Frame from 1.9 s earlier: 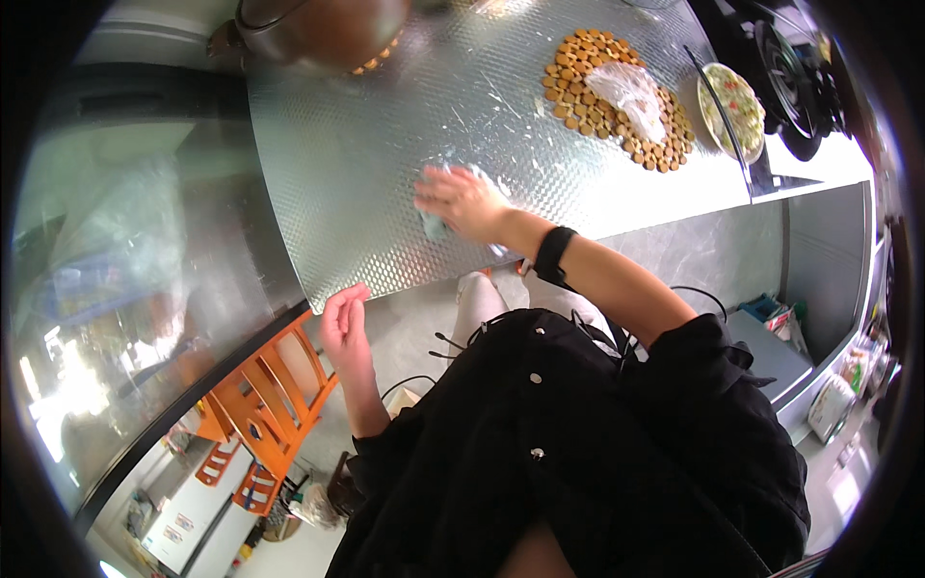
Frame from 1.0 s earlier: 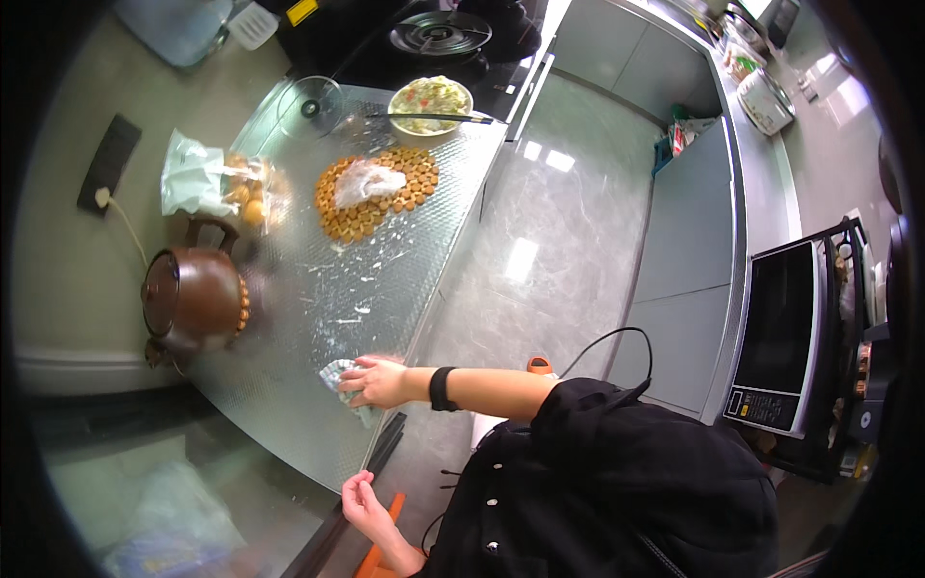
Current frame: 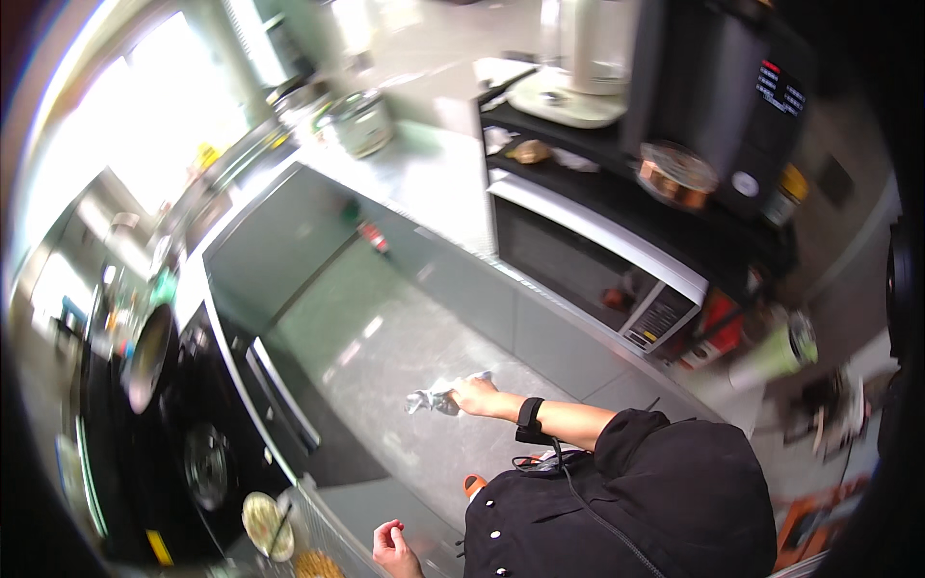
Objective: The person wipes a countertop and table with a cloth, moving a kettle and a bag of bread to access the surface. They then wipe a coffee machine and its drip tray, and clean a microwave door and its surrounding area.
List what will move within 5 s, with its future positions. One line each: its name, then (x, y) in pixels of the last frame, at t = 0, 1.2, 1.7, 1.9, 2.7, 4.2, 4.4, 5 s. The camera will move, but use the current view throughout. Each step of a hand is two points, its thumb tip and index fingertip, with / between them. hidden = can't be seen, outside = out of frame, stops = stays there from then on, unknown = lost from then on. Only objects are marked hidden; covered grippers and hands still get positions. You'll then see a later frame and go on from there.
striped cleaning cloth: (438, 399) (597, 399) (648, 390) (679, 364) (773, 154) (734, 213) (750, 177) (725, 167)
left hand: (396, 528)/(396, 523) (572, 413)/(563, 388) (657, 371)/(656, 361) (652, 365)/(652, 343) (577, 306)/(580, 300) (570, 297)/(571, 294) (560, 295)/(561, 292) (541, 292)/(542, 289)
right hand: (447, 393)/(441, 388) (619, 391)/(621, 368) (678, 360)/(645, 354) (690, 347)/(682, 334) (752, 169)/(749, 111) (712, 225)/(712, 186) (736, 183)/(733, 142) (706, 170)/(701, 153)

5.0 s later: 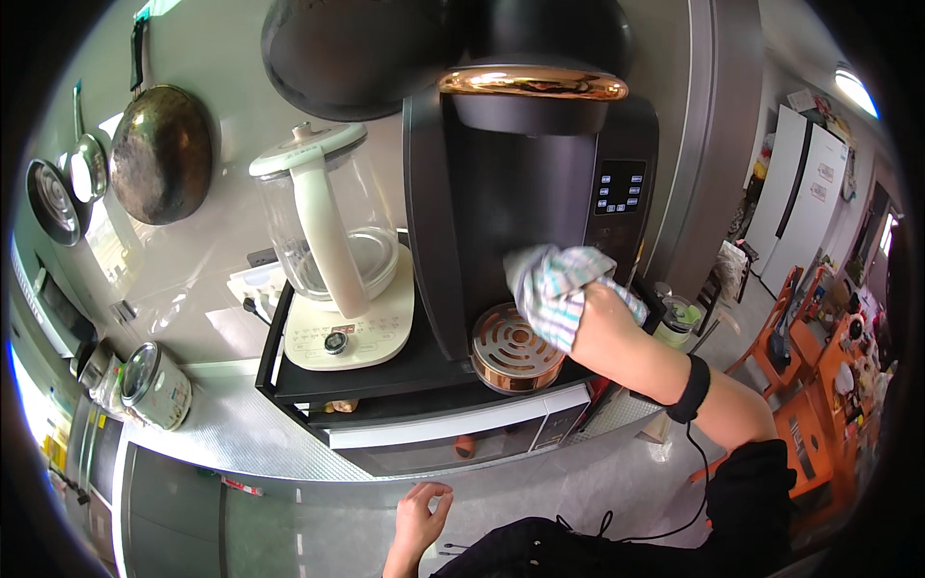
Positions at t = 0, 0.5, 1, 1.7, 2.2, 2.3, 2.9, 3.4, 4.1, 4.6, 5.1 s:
striped cleaning cloth: (561, 293) (518, 215) (493, 241) (472, 247) (517, 308) (542, 275) (561, 284) (515, 321) (518, 459) (421, 416) (439, 368)
left hand: (449, 496)/(448, 492) (439, 503)/(437, 500) (433, 508)/(432, 504) (437, 506)/(436, 501) (438, 498)/(436, 495) (437, 496)/(436, 493) (422, 502)/(421, 500) (426, 507)/(425, 505) (450, 522)/(438, 486) (401, 431)/(385, 390) (429, 392)/(437, 358)
right hand: (543, 312)/(527, 295) (493, 241)/(480, 197) (489, 238)/(474, 146) (467, 249)/(454, 147) (509, 314)/(499, 274) (521, 289)/(511, 247) (542, 294)/(532, 269) (483, 373)/(491, 324) (485, 511)/(477, 473) (496, 485)/(469, 463) (558, 452)/(546, 457)

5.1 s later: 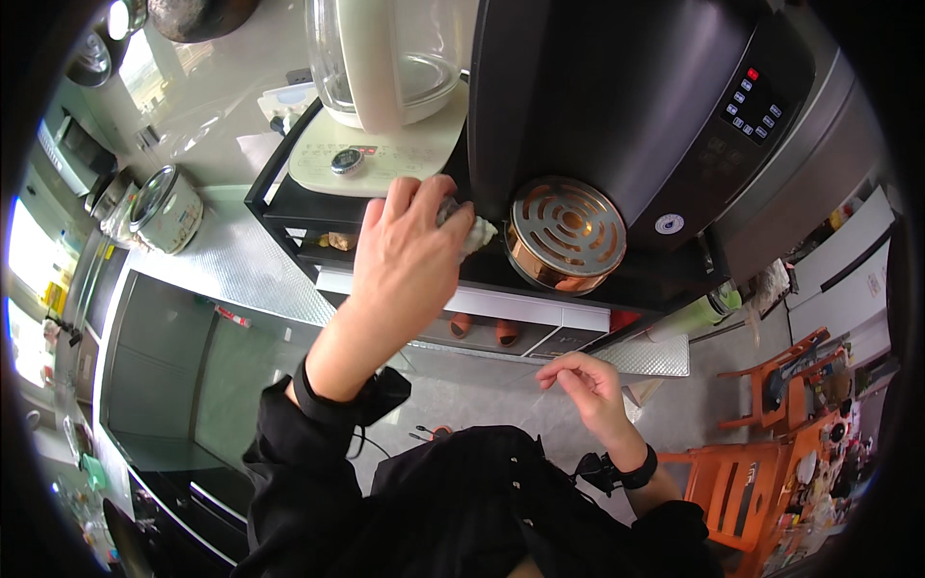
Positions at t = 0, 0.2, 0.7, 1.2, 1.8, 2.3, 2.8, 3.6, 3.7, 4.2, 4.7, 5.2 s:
striped cleaning cloth: (462, 227) (457, 227) (446, 235) (466, 255) (585, 254) (483, 238) (584, 267) (571, 265) (550, 271) (573, 261) (540, 261) (578, 263)
left hand: (442, 252)/(464, 214) (431, 229)/(449, 191) (432, 248)/(451, 220) (458, 259)/(464, 228) (563, 266)/(588, 235) (461, 250)/(499, 216) (564, 273)/(590, 263) (550, 276)/(582, 264) (524, 277)/(566, 265) (552, 255)/(577, 238) (560, 186)/(549, 166) (557, 258)/(577, 242)
right hand: (556, 376)/(542, 376) (574, 370)/(560, 372) (592, 367)/(579, 371) (603, 363)/(592, 367) (572, 304)/(584, 278) (574, 300)/(574, 285) (579, 306)/(571, 282) stops

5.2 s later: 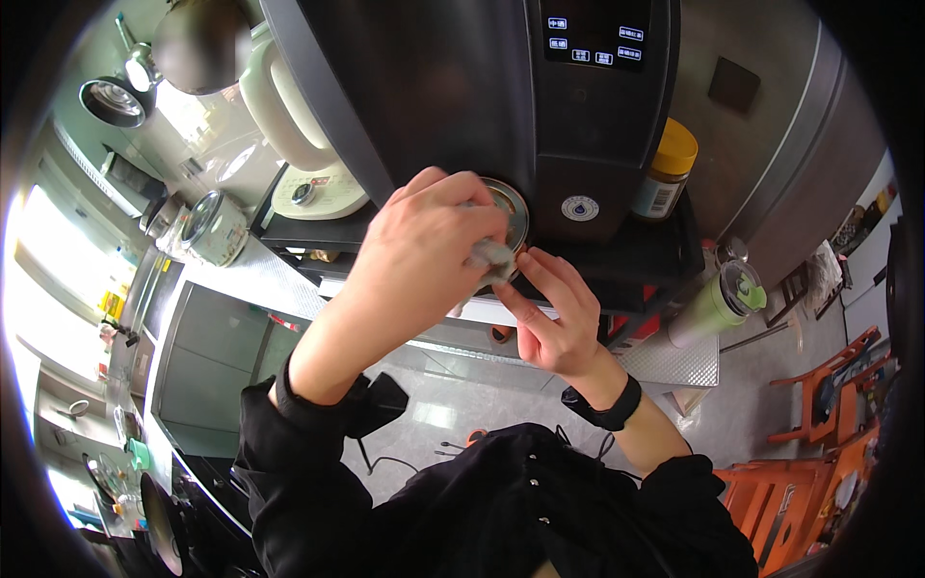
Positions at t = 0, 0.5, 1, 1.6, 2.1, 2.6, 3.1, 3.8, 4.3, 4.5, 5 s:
striped cleaning cloth: (488, 262) (383, 235) (497, 204) (411, 329) (378, 407) (384, 396) (377, 371) (494, 243) (494, 190) (486, 201) (355, 359)
round copper drip tray: (488, 221) (488, 221) (488, 221) (488, 221) (453, 234) (432, 233) (571, 305) (655, 368) (659, 350) (657, 352) (602, 347)
left hand: (466, 258)/(483, 241) (376, 230)/(385, 204) (474, 201)/(478, 183) (381, 320)/(382, 291) (359, 403)/(357, 385) (371, 387)/(374, 372) (342, 334)/(377, 322) (497, 285)/(489, 259) (489, 244)/(501, 203) (488, 227)/(478, 214) (339, 349)/(337, 362)
right hand: (525, 302)/(494, 282) (532, 303)/(499, 283) (531, 304)/(500, 283) (532, 304)/(510, 278) (496, 284)/(487, 234) (467, 273)/(464, 210) (592, 409)/(646, 301) (669, 434)/(688, 361) (674, 409)/(685, 344) (672, 411)/(682, 344) (610, 418)/(626, 336)

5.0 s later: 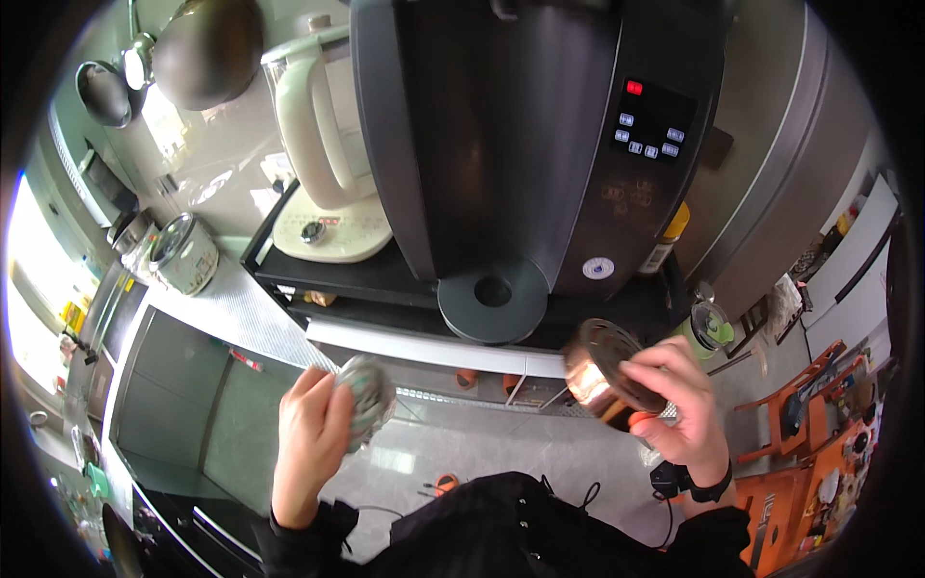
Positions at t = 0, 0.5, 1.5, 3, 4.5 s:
striped cleaning cloth: (361, 400) (330, 453) (325, 461) (271, 427) (203, 390)
round copper drip tray: (613, 376) (504, 290) (372, 258) stops
piece of ginger: (321, 299) (321, 299) (321, 299) (330, 314) (304, 327)
left hand: (346, 390)/(340, 403) (312, 440)/(318, 454) (293, 457)/(311, 444) (233, 410)/(258, 396) (179, 377)/(198, 368)
right hand: (621, 435)/(626, 367) (499, 343)/(494, 290) (534, 422)/(523, 386) (372, 330)/(372, 299) (322, 362)/(313, 331)

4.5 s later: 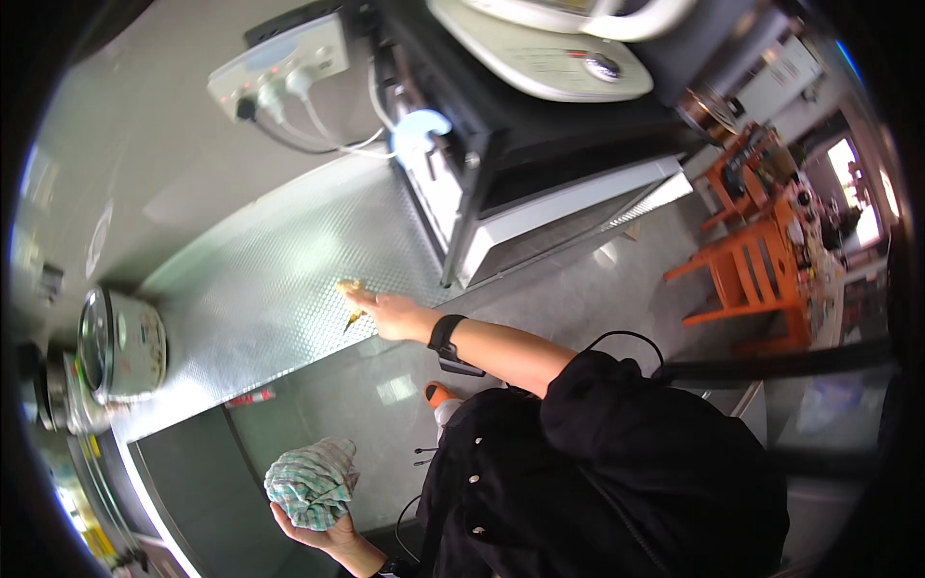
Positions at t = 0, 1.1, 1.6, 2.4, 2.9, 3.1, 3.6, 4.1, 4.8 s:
striped cleaning cloth: (312, 483) (343, 429) (352, 427) (366, 424) (388, 415) (395, 403) (368, 435) (325, 507) (247, 477)
piece of ginger: (353, 293) (306, 298) stops
translucent white plastic bag: hidden (406, 139) (503, 149) (482, 160) (486, 164) (466, 183) (524, 306) (346, 368) (139, 343)
left hand: (270, 503)/(278, 466) (294, 448)/(304, 411) unknown
right hand: (386, 322)/(349, 297) (427, 144)/(429, 112) (547, 172)/(544, 165) (518, 181)/(491, 163) (474, 222)/(473, 214) (470, 239)/(482, 237) (577, 279)/(557, 268) (405, 337)/(375, 316) (343, 387)/(314, 355)

